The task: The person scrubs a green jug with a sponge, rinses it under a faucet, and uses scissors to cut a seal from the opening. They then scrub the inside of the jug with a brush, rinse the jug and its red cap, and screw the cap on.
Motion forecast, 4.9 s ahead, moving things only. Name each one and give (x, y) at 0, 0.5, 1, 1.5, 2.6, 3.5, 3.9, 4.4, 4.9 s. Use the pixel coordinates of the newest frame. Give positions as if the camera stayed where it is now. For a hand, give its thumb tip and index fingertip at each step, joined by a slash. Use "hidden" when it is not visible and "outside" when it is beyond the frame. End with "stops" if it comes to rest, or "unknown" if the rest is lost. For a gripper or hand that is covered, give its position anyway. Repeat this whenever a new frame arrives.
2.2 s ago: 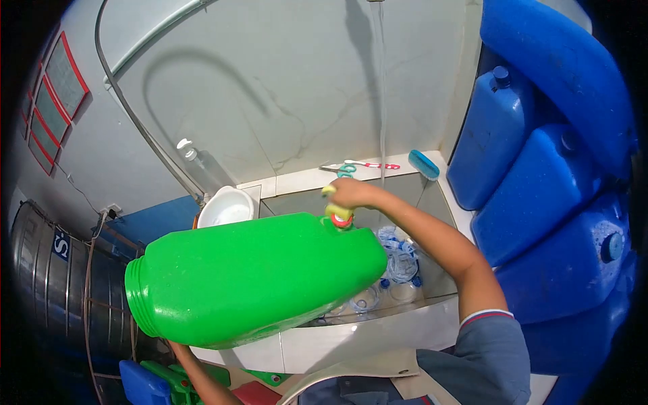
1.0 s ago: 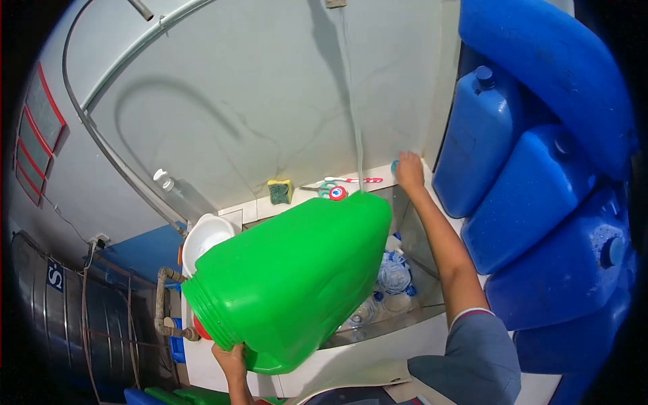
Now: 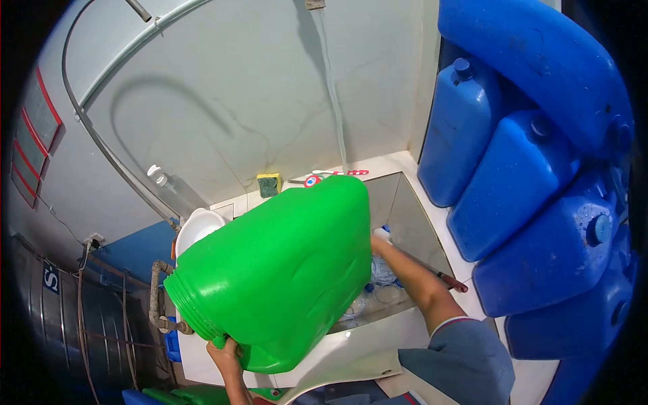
green plastic jug: (275, 273) (270, 270) (272, 272) (239, 284) (279, 276) (327, 259) (330, 253) (331, 255) (339, 246)
blue scrub brush: (380, 236) (363, 260) (359, 236) (353, 210) hidden (410, 166) (399, 165) stops
left hand: (233, 333)/(232, 335) (235, 335)/(236, 335) (231, 340)/(227, 328) (200, 352)/(195, 345) (234, 344)/(233, 343) (289, 283)/(287, 278) (317, 247)/(316, 251) (331, 244)/(329, 246) (336, 226)/(326, 221)
right hand: (351, 221)/(343, 222) (360, 229)/(354, 234) (348, 211)/(340, 216) (356, 203)/(349, 196) (360, 245)/(355, 247) (389, 159)/(388, 150) (337, 179)/(334, 185) (337, 165)/(329, 174) (338, 169)/(333, 178)

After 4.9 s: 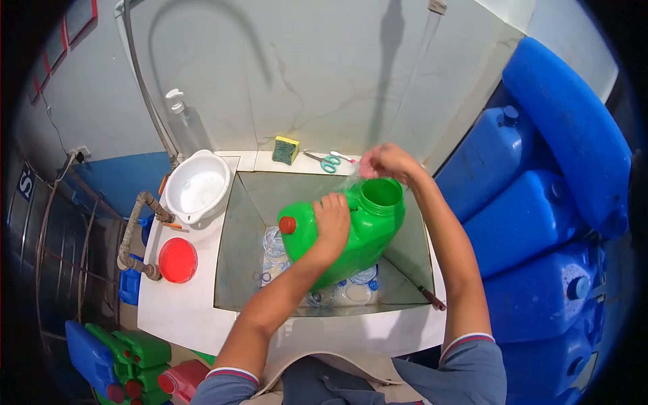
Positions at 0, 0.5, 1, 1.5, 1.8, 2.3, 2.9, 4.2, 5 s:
green plastic jug: (344, 231) (355, 228) (351, 229) (333, 234) (324, 246) (356, 233) (339, 246) (268, 199) (289, 210)
left hand: (348, 211)/(339, 203) (372, 200)/(373, 190) (358, 190)/(355, 185) (335, 216)/(320, 217) (320, 239)/(302, 235) (367, 203)/(358, 193) (299, 229)/(303, 230) (168, 254)/(189, 250) (184, 248)/(201, 246)
right hand: (372, 157)/(365, 164) (371, 158)/(362, 162) (369, 161)/(364, 165) (371, 166)/(369, 174) (367, 163)/(362, 169) (374, 150)/(368, 156) (353, 216)/(361, 186) (379, 112)/(390, 113) (370, 145)/(380, 138)

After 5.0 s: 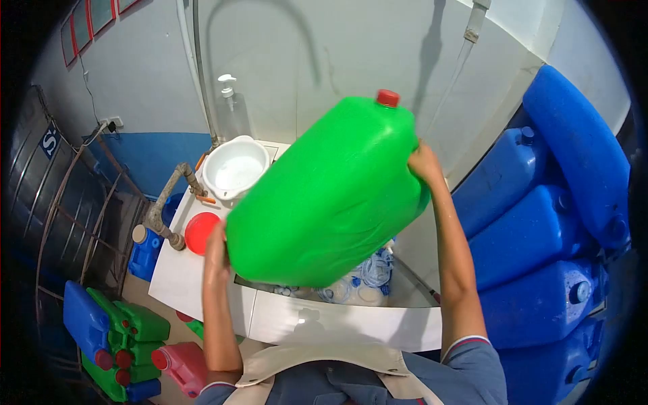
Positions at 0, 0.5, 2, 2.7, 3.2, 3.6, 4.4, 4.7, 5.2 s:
green plastic jug: (329, 194) (365, 190) (363, 228) (368, 227) (382, 222) (361, 233) (339, 201) (329, 173) (332, 173)
left hand: (223, 215)/(238, 217) (419, 171)/(401, 122) (367, 219)/(367, 204) (381, 200)/(374, 192) (396, 201)/(392, 189) (376, 210)/(373, 206) (253, 239)/(273, 239) (209, 218)/(227, 215) (219, 223)/(235, 218)
right hand: (405, 148)/(413, 144) (388, 219)/(385, 215) (401, 170)/(395, 171) (404, 162)/(396, 167) (408, 159)/(401, 161) (380, 214)/(387, 187) (410, 131)/(417, 115) (424, 128)/(425, 120) (422, 121)/(425, 118)

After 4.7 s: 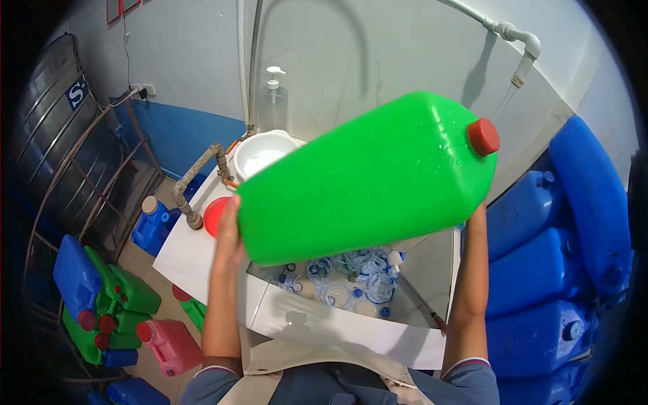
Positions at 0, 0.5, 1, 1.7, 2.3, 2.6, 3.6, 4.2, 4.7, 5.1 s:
green plastic jug: (370, 182) (372, 183) (368, 191) (360, 208) (411, 205) (406, 207) (402, 240) (384, 243) (375, 246) (387, 197)
left hand: (242, 203)/(259, 204) (249, 210)/(265, 208) (252, 215)/(265, 214) (260, 192)/(270, 191) (508, 209)/(496, 163) (378, 151)/(367, 137) (420, 217)/(420, 205) (399, 238)/(390, 233) (243, 190)/(240, 188) (228, 178)/(235, 180)
right hand: (461, 157)/(462, 150) (461, 150)/(462, 148) (464, 154)/(464, 157) (432, 193)/(436, 184) (400, 238)/(397, 232) (442, 241)/(441, 233) (429, 190)/(424, 193) (400, 246)/(408, 221) (433, 235)/(454, 229) (423, 245)/(419, 233)

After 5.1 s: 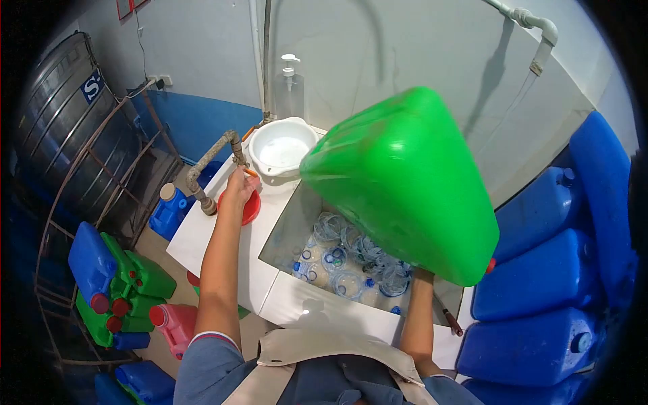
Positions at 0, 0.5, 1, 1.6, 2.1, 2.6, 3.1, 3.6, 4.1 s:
green plastic jug: (403, 187) (443, 199) (443, 205) (435, 213) (444, 197) (422, 205) (398, 257) (403, 279) (403, 279)
large red cap: (243, 206) (243, 206) (243, 206) (243, 206) (243, 206) (243, 206) (248, 205) (389, 188) (427, 217)
left hand: (243, 164)/(250, 167) (227, 141)/(231, 141) (234, 143)/(235, 142) (240, 149)/(233, 146) (256, 146)/(273, 134) (277, 210)/(267, 194) (262, 216)/(259, 214) (393, 189)/(385, 191) (434, 203)/(436, 206)
right hand: (439, 238)/(435, 225) (421, 237)/(417, 227) (420, 240)/(416, 231) (417, 244)/(413, 234) (427, 238)/(423, 228) (460, 256)/(457, 246) (439, 251)/(460, 241) (444, 241)/(441, 245) (447, 186)/(441, 191)

